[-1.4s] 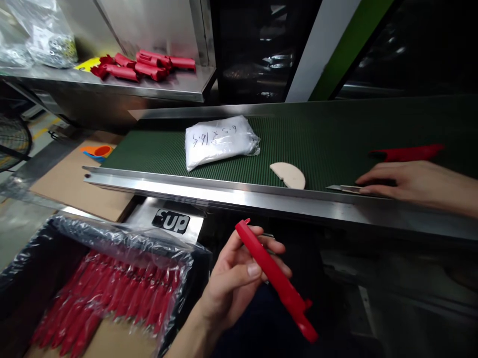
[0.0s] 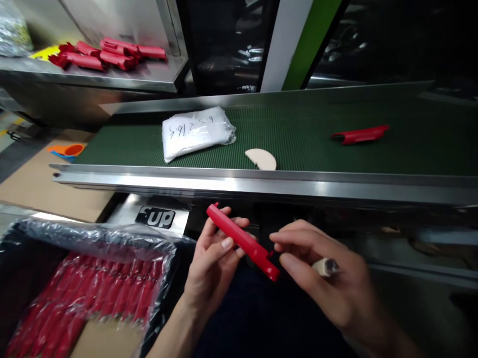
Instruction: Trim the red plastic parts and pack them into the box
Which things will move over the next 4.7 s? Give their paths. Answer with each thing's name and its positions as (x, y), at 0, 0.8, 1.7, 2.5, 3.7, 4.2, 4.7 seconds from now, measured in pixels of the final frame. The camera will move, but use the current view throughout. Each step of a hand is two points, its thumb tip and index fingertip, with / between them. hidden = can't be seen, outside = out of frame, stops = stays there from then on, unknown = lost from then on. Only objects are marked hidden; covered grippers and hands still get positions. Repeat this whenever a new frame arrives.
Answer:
red plastic handle shell: (243, 241) (246, 243) (260, 250) (268, 245) hidden hidden (295, 258)
cream-handled trimming knife: (317, 264) (309, 250) (311, 259) (321, 252) outside outside (372, 238)
left hand: (233, 237)/(229, 211) (235, 243)/(226, 216) (242, 241)/(256, 242) (235, 242)/(261, 242) unknown
right hand: (285, 262)/(274, 248) (281, 243)/(272, 236) (277, 260)/(274, 242) (307, 244)/(299, 229) outside outside (370, 241)/(357, 206)

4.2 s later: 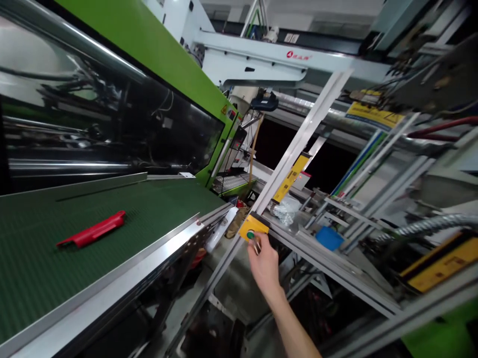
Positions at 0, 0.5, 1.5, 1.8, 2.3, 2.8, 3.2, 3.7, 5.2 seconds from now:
cream-handled trimming knife: (258, 244) outside hidden hidden hidden hidden hidden hidden hidden
right hand: (248, 244)/(250, 240) outside unknown

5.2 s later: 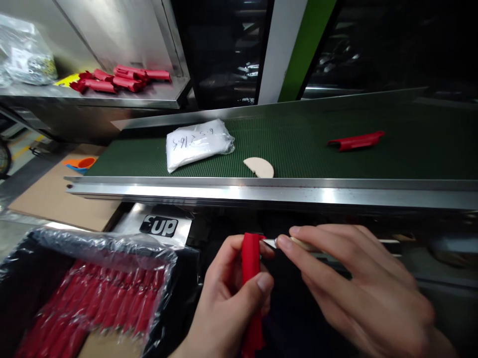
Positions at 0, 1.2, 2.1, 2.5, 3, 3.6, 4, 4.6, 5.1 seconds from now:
red plastic handle shell: (252, 288) (271, 312) (271, 345) (243, 325) (278, 314) (270, 240) (271, 238) (265, 238) (298, 261)
cream-handled trimming knife: (317, 246) (332, 232) (336, 239) (340, 248) (338, 256) (332, 298) (323, 291) (349, 255) (365, 223)
left hand: (275, 266)/(268, 251) (262, 316)/(292, 296) (261, 304)/(305, 338) (250, 270)/(298, 300) (280, 273)/(306, 272) (266, 197)/(288, 194) (266, 197)/(286, 193) (256, 199)/(279, 195) (298, 217)/(317, 231)
right hand: (313, 261)/(280, 245) (324, 248)/(304, 228) (326, 254)/(305, 243) (331, 265)/(309, 250) (308, 238)/(308, 253) (335, 311)/(305, 300) (320, 305)/(293, 290) (329, 261)/(322, 231) (322, 214)/(310, 207)

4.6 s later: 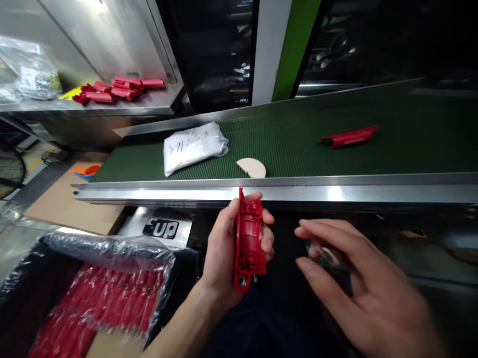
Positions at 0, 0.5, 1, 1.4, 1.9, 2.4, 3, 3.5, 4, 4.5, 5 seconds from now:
red plastic handle shell: (250, 239) (278, 261) (287, 252) (284, 138) (278, 146) (283, 151) stops
red plastic handle shell: (350, 137) (350, 137) (350, 137) (350, 137) (340, 136) (340, 154) (234, 293) (231, 300) (236, 299) (235, 294) (226, 272)
cream-handled trimming knife: (325, 254) (339, 222) (345, 221) (408, 127) (402, 129) (426, 205) (276, 241) (266, 249) (270, 248) (270, 268) (276, 300)
left hand: (238, 201)/(263, 196) (278, 217)/(299, 231) (293, 207)/(316, 225) (307, 126)/(297, 129) (295, 151)/(306, 133) (287, 176)/(288, 168) (242, 266)/(244, 252) (240, 274)/(242, 253) (244, 273)/(247, 253) (226, 248)/(240, 245) (215, 232)/(232, 225)
right hand: (308, 260)/(299, 231) (300, 214)/(287, 207) (326, 197)/(324, 197) (393, 123)/(387, 121) (360, 124)/(360, 121) (365, 184)/(378, 177) (275, 252)/(246, 240) (268, 262)/(240, 247) (273, 262)/(247, 247) (269, 275)/(244, 261) (266, 313)/(241, 300)

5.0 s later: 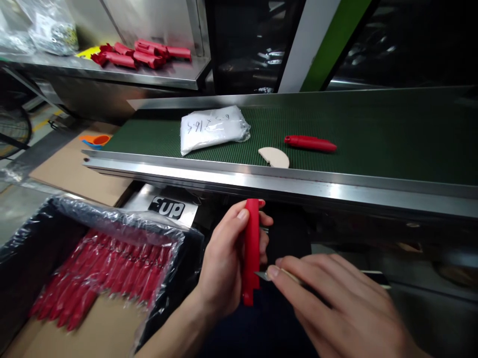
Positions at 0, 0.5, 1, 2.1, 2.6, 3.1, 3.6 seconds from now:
red plastic handle shell: (252, 251) (256, 266) (262, 276) (273, 294) (269, 293) (268, 293) (264, 293)
cream-handled trimming knife: (310, 281) (328, 242) (336, 233) (340, 230) (352, 238) (359, 241) (354, 242)
left hand: (247, 210)/(263, 205) (281, 242)/(270, 222) (287, 254)/(277, 238) (285, 275)/(303, 264) (274, 258)/(300, 261) (271, 252)/(304, 270) (270, 249)/(305, 280)
right hand: (298, 293)/(271, 277) (325, 261)/(303, 242) (318, 249)/(295, 229) (334, 248)/(318, 229) (324, 256)/(302, 244) (334, 263)/(306, 245) (325, 261)/(303, 246)

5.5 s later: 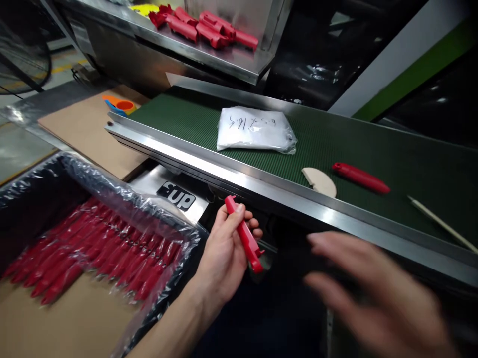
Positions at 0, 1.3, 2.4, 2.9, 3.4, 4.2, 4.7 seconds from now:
red plastic handle shell: (244, 235) (258, 243) (259, 229) (218, 232) (225, 238) (235, 248) (260, 247)
small clear plastic bag: hidden hidden hidden hidden hidden (272, 241) (275, 260)
left hand: (245, 206)/(242, 208) (230, 218)/(234, 213) (231, 215)/(243, 213) (211, 215)/(206, 204) unknown
right hand: (299, 278)/(293, 249) (287, 271)/(289, 238) (286, 236)/(278, 232) (282, 140)/(279, 145) (280, 121)/(282, 125) (282, 224)/(274, 229) (298, 259)/(287, 262)

